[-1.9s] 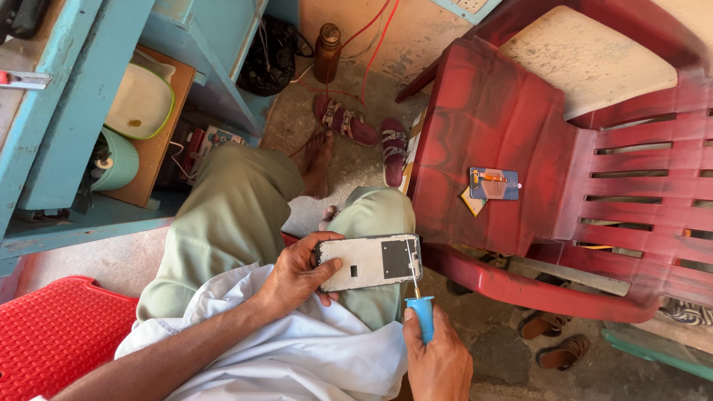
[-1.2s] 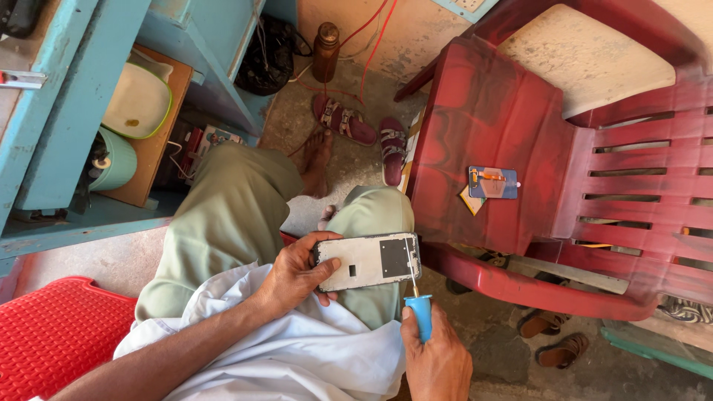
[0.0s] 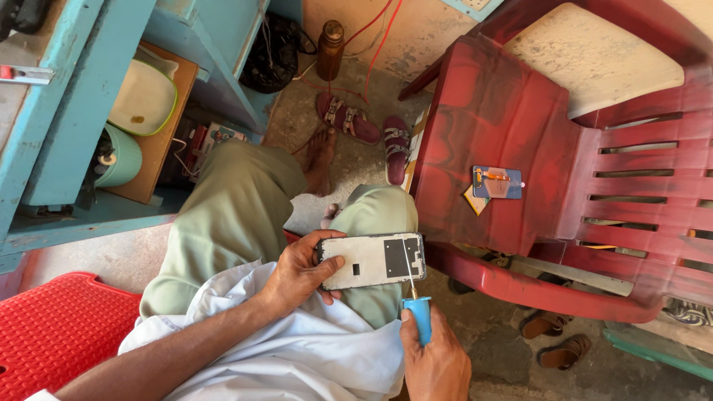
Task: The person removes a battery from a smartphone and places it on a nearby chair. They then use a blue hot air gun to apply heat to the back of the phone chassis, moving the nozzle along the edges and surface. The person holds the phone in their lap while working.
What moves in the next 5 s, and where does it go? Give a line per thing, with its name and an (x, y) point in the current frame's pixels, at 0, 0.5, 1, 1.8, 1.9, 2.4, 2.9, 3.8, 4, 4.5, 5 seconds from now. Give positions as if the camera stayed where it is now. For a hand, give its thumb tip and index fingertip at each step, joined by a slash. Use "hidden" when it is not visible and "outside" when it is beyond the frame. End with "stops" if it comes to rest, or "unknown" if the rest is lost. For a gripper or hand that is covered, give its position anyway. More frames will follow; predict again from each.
smartphone chassis with silver plate and black patch: (372, 261) (373, 261) (371, 261) (371, 261) (370, 261) (371, 260) (374, 263) (386, 257) stops
blue handheld tool with thin metal rod: (418, 313) (417, 313) (416, 313) (409, 312) (412, 312) (400, 312) (407, 316) (423, 307) stops
left hand: (340, 261)/(345, 240) (340, 261)/(345, 240) (339, 262)/(344, 239) (339, 261)/(344, 240) (339, 262)/(343, 240) (340, 262)/(343, 240) (343, 263)/(346, 242) (359, 261)/(360, 239) stops
right hand: (405, 314)/(425, 301) (405, 315)/(422, 301) (403, 315)/(420, 302) (398, 315)/(419, 300) (398, 314)/(419, 301) (389, 314)/(413, 299) (393, 319)/(416, 303) (411, 307)/(431, 297) stops

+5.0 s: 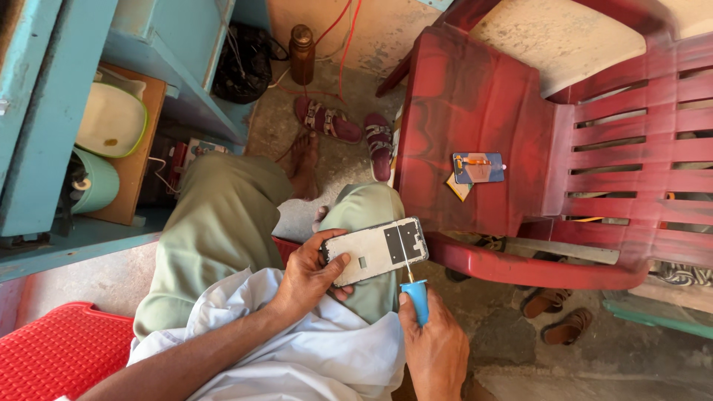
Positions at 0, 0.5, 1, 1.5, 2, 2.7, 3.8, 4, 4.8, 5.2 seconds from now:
blue handheld tool with thin metal rod: (416, 296) (415, 296) (415, 296) (413, 295) (409, 297) (397, 299) (395, 298) (383, 301) (375, 300) (399, 306)
right hand: (405, 298)/(422, 289) (404, 297)/(420, 290) (404, 296)/(419, 289) (403, 297)/(421, 291) (396, 301)/(418, 290) (384, 304)/(408, 288) (383, 303)/(408, 287) (372, 308)/(395, 291) (364, 306)/(387, 286) (387, 311)/(406, 291)

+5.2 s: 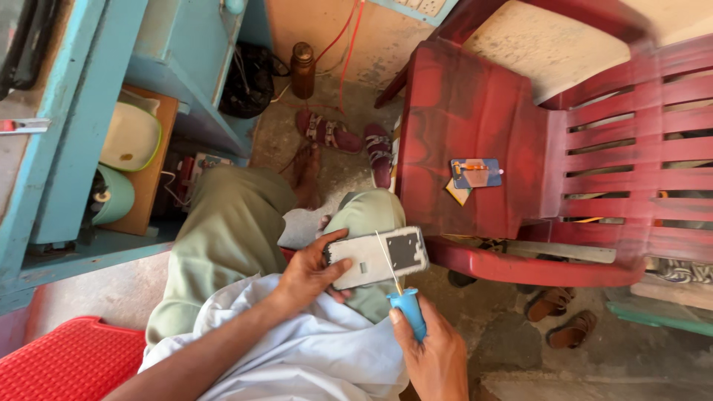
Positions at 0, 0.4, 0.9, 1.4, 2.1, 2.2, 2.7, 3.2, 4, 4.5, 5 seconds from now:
smartphone chassis with silver plate and black patch: (377, 257) (375, 262) (381, 268) (383, 269) (390, 264) (390, 263) (391, 266) (389, 271) (400, 274) stops
blue handheld tool with thin metal rod: (407, 306) (410, 321) (414, 369) (451, 287) (448, 294) (448, 295) (452, 297) (445, 300) (455, 305) (461, 308) (450, 306)
left hand: (348, 264)/(347, 234) (340, 267)/(327, 220) (331, 331)/(333, 326) (352, 256)/(339, 232) (392, 250)/(385, 237) (395, 248)/(386, 236) (382, 241)/(389, 235) (387, 247)/(394, 244) (406, 263)/(396, 251) (391, 260)/(400, 243) (389, 256)/(396, 249)
right hand: (396, 311)/(414, 292) (402, 332)/(408, 310) (413, 385)/(416, 346) (428, 286)/(446, 279) (416, 285)/(439, 273) (416, 287)/(438, 275) (422, 288)/(445, 278) (414, 293)/(437, 283) (426, 296)/(447, 286) (433, 297)/(451, 288) (425, 297)/(441, 287)

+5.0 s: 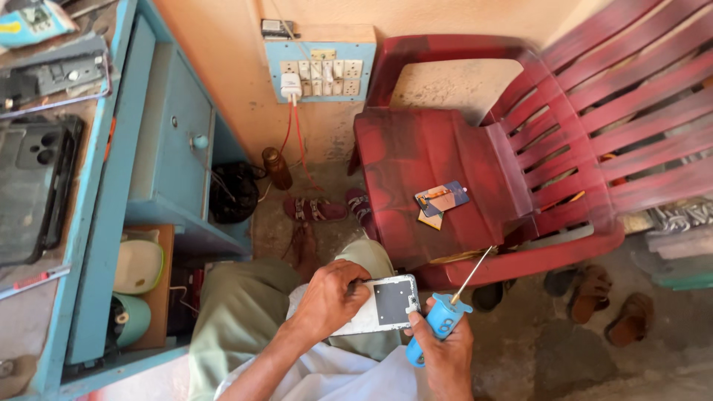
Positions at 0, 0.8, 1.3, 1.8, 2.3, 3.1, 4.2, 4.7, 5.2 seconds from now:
left hand: (360, 287)/(365, 279) (380, 284)/(366, 280) (372, 285)/(366, 277) (359, 286)/(370, 275) (353, 288)/(357, 280) (359, 280)/(351, 280) (357, 281)/(354, 282) (354, 281)/(355, 279) (355, 280)/(349, 278)

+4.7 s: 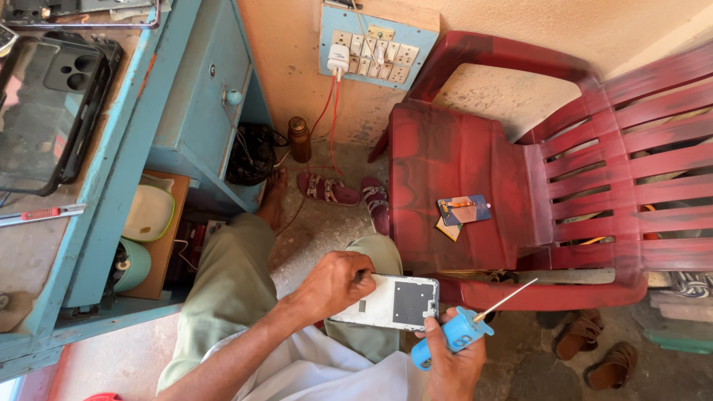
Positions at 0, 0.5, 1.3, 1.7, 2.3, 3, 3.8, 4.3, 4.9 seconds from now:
left hand: (367, 278)/(367, 275) (368, 278)/(361, 274) (360, 278)/(358, 275) (365, 278)/(362, 275) (367, 278)/(365, 276) (359, 277)/(354, 274) (352, 277)/(349, 276) stops

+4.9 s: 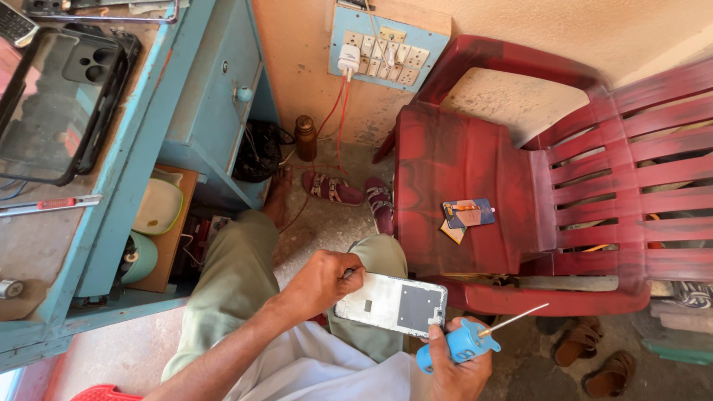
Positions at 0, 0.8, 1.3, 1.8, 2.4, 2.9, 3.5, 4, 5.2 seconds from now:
blue handheld tool with thin metal rod: (463, 342) (469, 338) (472, 341) (471, 340) (474, 342) (472, 342) (470, 344) (471, 343) (477, 347)
left hand: (360, 274)/(359, 273) (356, 278)/(361, 273) (362, 274)/(350, 270) (351, 270)/(350, 266) (343, 265)/(355, 260) (338, 287)/(345, 270) (335, 293)/(342, 282) (330, 280)/(328, 281) (287, 312)/(281, 294)

